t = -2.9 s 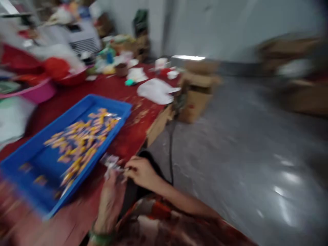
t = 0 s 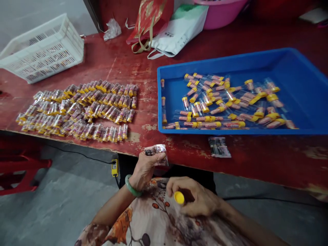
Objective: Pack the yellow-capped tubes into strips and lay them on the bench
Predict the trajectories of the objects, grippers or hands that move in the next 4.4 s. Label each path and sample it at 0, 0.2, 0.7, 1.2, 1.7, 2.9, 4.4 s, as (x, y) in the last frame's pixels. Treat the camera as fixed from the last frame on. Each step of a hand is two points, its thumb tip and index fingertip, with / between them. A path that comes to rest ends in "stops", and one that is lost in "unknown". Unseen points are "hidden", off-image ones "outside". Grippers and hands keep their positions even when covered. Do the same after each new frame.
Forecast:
stack of printed plastic sleeves: (157, 154) (160, 156) (159, 156) (157, 156) (156, 157) (158, 163) (136, 161)
yellow-capped tube: (180, 198) (192, 163) (186, 152) (185, 163) (181, 167) (169, 158) (143, 154)
left hand: (167, 154)/(165, 150) (169, 154)/(168, 151) (166, 153)/(165, 149) (163, 147)/(160, 148) (161, 148)/(159, 149) (171, 160)/(170, 158) (143, 155)/(147, 155)
right hand: (181, 208)/(178, 199) (181, 169)/(182, 164) (178, 155)/(177, 150) (187, 166)/(188, 160) (182, 172)/(187, 164) (179, 168)/(177, 161) (152, 161)/(147, 156)

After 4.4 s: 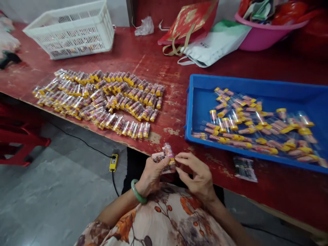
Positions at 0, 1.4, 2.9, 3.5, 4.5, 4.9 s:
stack of printed plastic sleeves: (161, 161) (152, 156) (159, 158) (158, 159) (162, 164) (160, 163)
yellow-capped tube: (211, 131) hidden (184, 176) (177, 173) (171, 162) (169, 160)
left hand: (172, 158)/(172, 159) (159, 154)/(157, 151) (169, 154)/(166, 150) (169, 160)/(167, 155) (174, 165)/(172, 163) (171, 162)/(169, 161)
right hand: (180, 166)/(176, 160) (211, 122)/(207, 122) (183, 176)/(181, 173) (175, 175)/(175, 171) (180, 172)/(174, 171) (176, 170)/(171, 168)

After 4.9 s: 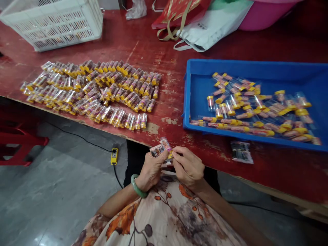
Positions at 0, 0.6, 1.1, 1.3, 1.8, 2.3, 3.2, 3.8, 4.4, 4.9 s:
stack of printed plastic sleeves: (158, 152) (140, 152) (117, 154) (116, 153) (142, 149) (148, 145) (157, 147) (155, 146) (155, 149) (151, 146)
yellow-capped tube: (167, 148) (150, 145) (112, 109) (112, 105) hidden hidden hidden hidden hidden hidden
yellow-capped tube: (210, 103) (210, 103) (210, 103) (210, 103) (209, 102) (210, 116) (171, 135) (186, 154) (175, 155) (163, 147)
left hand: (170, 150)/(168, 150) (145, 146)/(151, 149) (117, 147)/(122, 145) (118, 147)/(120, 145) (147, 144)/(147, 143) (157, 143)/(153, 140) (166, 143)/(164, 141) (161, 140)/(159, 139) (160, 142)/(159, 142) (160, 144)/(158, 142)
right hand: (175, 157)/(169, 156) (147, 136)/(147, 131) (104, 102)/(108, 104) (108, 104)/(113, 106) (207, 104)/(213, 104) (209, 115)/(206, 116) (168, 139)/(170, 135) (186, 157)/(187, 144) (173, 162)/(182, 156) (169, 163)/(169, 153)

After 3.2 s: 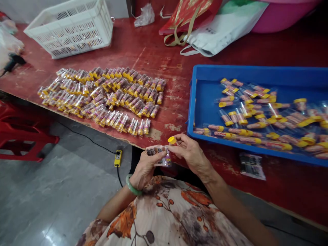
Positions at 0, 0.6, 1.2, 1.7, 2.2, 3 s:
yellow-capped tube: (174, 143) (189, 165) (176, 165) (164, 155) (170, 158) (168, 157)
left hand: (167, 152)/(166, 149) (163, 148)/(161, 146) (162, 150)/(161, 150) (161, 153)/(160, 150) (170, 165)/(169, 156) (168, 164)/(168, 158)
right hand: (170, 148)/(172, 143) (187, 168)/(189, 154) (174, 171)/(184, 167) (170, 173)/(170, 162) (175, 166)/(178, 160) (174, 166)/(171, 162)

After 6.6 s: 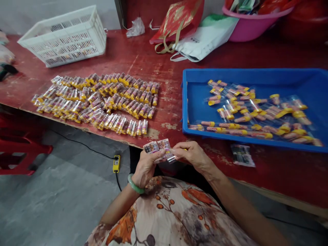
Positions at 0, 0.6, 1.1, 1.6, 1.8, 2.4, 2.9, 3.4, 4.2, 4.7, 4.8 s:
stack of printed plastic sleeves: (156, 149) (160, 151) (158, 153) (159, 152) (158, 151) (166, 156) (166, 156) (166, 156) (156, 159) (128, 156) (129, 154)
yellow-capped tube: (177, 154) (185, 165) (175, 160) (173, 158) (173, 159) (176, 156) (177, 155) (176, 154) (166, 158) (137, 127) (138, 126)
left hand: (166, 149)/(163, 145) (167, 148)/(167, 145) (165, 151)/(165, 147) (170, 154)/(169, 150) (168, 151)/(167, 146) (178, 160)/(175, 155) (178, 158)/(176, 156) (176, 157)/(176, 156) (166, 158)/(170, 159) (130, 150)/(134, 149) (131, 150)/(134, 149)
right hand: (173, 151)/(173, 156) (184, 167)/(182, 162) (175, 168)/(177, 165) (172, 166)/(175, 163) (173, 171)/(174, 160) (187, 164)/(183, 162) (186, 165)/(183, 161) (183, 165)/(180, 162) (166, 150)/(165, 143) (127, 120)/(131, 121) (129, 122)/(132, 121)

